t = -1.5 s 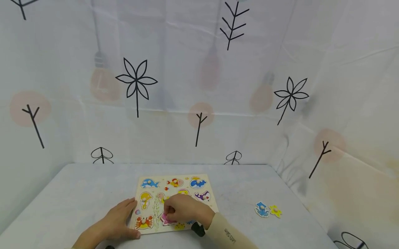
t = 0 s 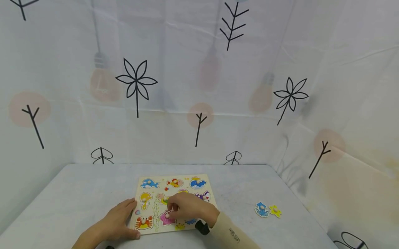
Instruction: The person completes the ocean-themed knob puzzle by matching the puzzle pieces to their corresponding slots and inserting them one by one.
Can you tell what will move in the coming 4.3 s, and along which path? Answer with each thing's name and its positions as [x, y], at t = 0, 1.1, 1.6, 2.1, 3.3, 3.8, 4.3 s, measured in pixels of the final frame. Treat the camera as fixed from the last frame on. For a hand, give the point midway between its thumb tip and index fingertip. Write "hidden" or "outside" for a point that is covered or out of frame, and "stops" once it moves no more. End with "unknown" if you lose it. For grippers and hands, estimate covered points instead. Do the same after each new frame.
right hand: [174, 216] [218, 213] [239, 209] [256, 205] [266, 210] stops

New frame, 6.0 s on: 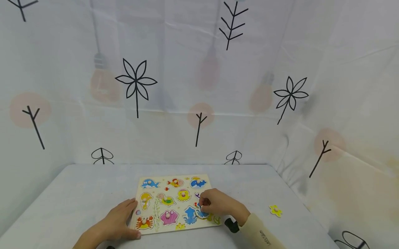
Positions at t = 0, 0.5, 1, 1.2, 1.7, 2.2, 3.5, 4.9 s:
blue squid puzzle piece: [202, 211] [192, 215] stops
right hand: [206, 210] [196, 214] [193, 217] [193, 216] [193, 217] [194, 217] [257, 206] [279, 211]

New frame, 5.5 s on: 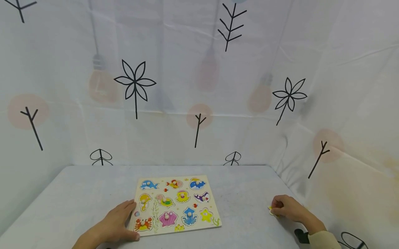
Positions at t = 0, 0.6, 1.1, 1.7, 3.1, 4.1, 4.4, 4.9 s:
yellow starfish puzzle piece: [273, 210] [256, 209] [238, 206] [218, 208] [205, 215] stops
right hand: [279, 212] [261, 209] [242, 208] [222, 209] [208, 218] stops

